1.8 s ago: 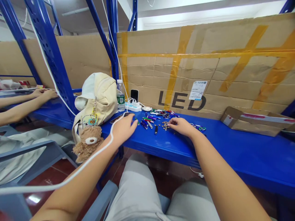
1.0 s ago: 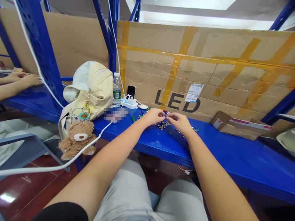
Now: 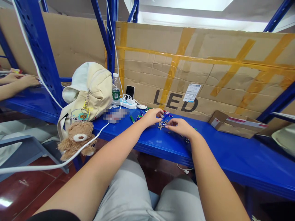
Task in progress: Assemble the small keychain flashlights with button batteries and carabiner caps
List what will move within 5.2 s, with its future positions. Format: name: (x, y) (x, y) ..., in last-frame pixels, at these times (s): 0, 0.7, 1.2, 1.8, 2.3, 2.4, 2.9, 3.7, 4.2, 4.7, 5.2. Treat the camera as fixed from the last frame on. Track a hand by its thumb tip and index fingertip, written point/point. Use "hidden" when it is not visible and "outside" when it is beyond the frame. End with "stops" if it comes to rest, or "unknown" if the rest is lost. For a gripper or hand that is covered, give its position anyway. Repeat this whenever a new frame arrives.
small metallic keychain flashlight: (162, 115) (166, 119) (166, 118) (165, 118) (162, 115) (162, 115) (162, 116) (167, 119) (166, 119) (177, 122) (187, 124)
left hand: (161, 119)/(164, 115) (162, 121)/(166, 119) (164, 122)/(170, 114) (164, 121)/(168, 113) (161, 118)/(164, 111) (161, 118)/(164, 111) (162, 120)/(166, 112) (165, 123)/(168, 121) (165, 123)/(167, 120) (162, 113)/(163, 110) (163, 113)/(162, 112)
right hand: (166, 125)/(167, 126) (170, 121)/(169, 121) (169, 121)/(168, 120) (168, 121)/(166, 121) (161, 129)/(160, 130) (161, 129)/(162, 130) (163, 130)/(163, 130) (168, 122)/(166, 122) (169, 121)/(168, 120) (172, 124)/(171, 125) (186, 122)/(185, 124)

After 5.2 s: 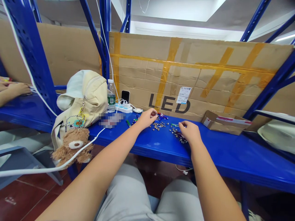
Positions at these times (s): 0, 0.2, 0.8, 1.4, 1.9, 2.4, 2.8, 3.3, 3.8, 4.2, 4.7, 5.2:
left hand: (157, 116)/(157, 115) (158, 118)/(158, 116) (160, 122)/(161, 120) (162, 125)/(164, 122) (162, 123)/(163, 121) (163, 123)/(163, 120) (164, 123)/(164, 119) (162, 123)/(166, 123) (162, 123)/(163, 122) (162, 125)/(164, 126) (163, 123)/(163, 119) (162, 125)/(164, 123)
right hand: (180, 123)/(179, 126) (180, 131)/(179, 133) (179, 140)/(178, 139) (173, 118)/(172, 120) (164, 119)/(163, 121) (165, 120)/(165, 121) (165, 118)/(164, 120) (164, 121)/(167, 125) (164, 122)/(164, 124) (163, 123)/(165, 127) (164, 123)/(163, 123) (165, 123)/(165, 128)

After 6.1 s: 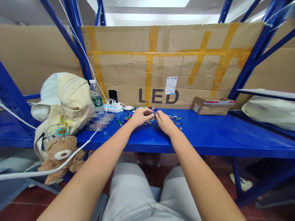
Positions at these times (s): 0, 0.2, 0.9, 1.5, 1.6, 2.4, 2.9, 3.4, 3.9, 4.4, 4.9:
small silver keychain flashlight: hidden hidden hidden hidden hidden hidden (151, 112) (154, 116) (153, 114) (153, 116) (154, 119)
left hand: (155, 116)/(155, 114) (155, 117)/(154, 115) (152, 116)/(153, 109) (143, 110)/(142, 106) (144, 110)/(144, 107) (149, 113)/(149, 112) (152, 113)/(152, 114) (155, 117)/(154, 118) (154, 116)/(152, 116) (154, 115)/(153, 117) (155, 119)/(153, 122)
right hand: (156, 114)/(156, 118) (155, 115)/(156, 119) (154, 116)/(155, 121) (158, 114)/(158, 119) (162, 112)/(160, 116) (179, 123)/(180, 125) (164, 114)/(164, 116) (154, 113)/(155, 111) (154, 113)/(153, 110) (153, 118)/(154, 120) (153, 119)/(155, 120)

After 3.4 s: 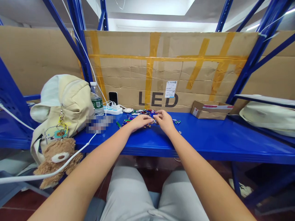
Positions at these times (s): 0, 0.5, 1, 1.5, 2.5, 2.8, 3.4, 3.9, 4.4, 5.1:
left hand: (155, 120)/(154, 121) (154, 119)/(152, 119) (154, 118)/(152, 120) (155, 122)/(152, 125) (154, 121)/(152, 124) (150, 117)/(149, 119) (137, 115)/(138, 114) (136, 121)/(135, 122) (139, 117)/(138, 116) (150, 127)/(150, 125)
right hand: (154, 116)/(155, 114) (154, 116)/(153, 113) (153, 121)/(154, 123) (153, 122)/(155, 124) (153, 123)/(155, 125) (154, 120)/(155, 122) (157, 122)/(157, 123) (153, 127)/(150, 124) (152, 128)/(151, 128) (154, 120)/(152, 119)

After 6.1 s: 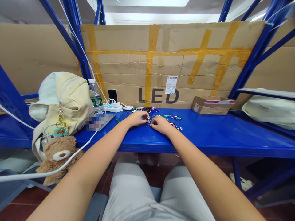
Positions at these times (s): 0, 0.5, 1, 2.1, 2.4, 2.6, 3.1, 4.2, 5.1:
left hand: (147, 121)/(149, 119) (146, 121)/(148, 119) (149, 122)/(148, 121) (148, 121)/(147, 119) (149, 122)/(150, 121) (149, 122)/(149, 121) (148, 119)/(147, 117) (147, 120)/(147, 118) (152, 117)/(151, 117)
right hand: (150, 125)/(151, 125) (150, 120)/(150, 120) (150, 118)/(149, 119) (152, 117)/(151, 116) (151, 117)/(150, 117) (151, 116)/(149, 117) (169, 113)/(169, 113) (166, 120)/(166, 122) (155, 115)/(158, 119)

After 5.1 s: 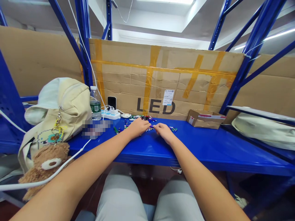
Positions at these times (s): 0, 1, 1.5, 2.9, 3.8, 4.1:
left hand: (149, 127)/(149, 127) (146, 123)/(147, 121) (147, 124)/(147, 122) (150, 125)/(147, 128) (145, 120)/(144, 120) (144, 112)/(142, 108)
right hand: (153, 125)/(156, 129) (171, 132)/(173, 135) (170, 132)/(169, 134) (152, 124)/(154, 127) (158, 120)/(158, 122) (163, 119)/(162, 120)

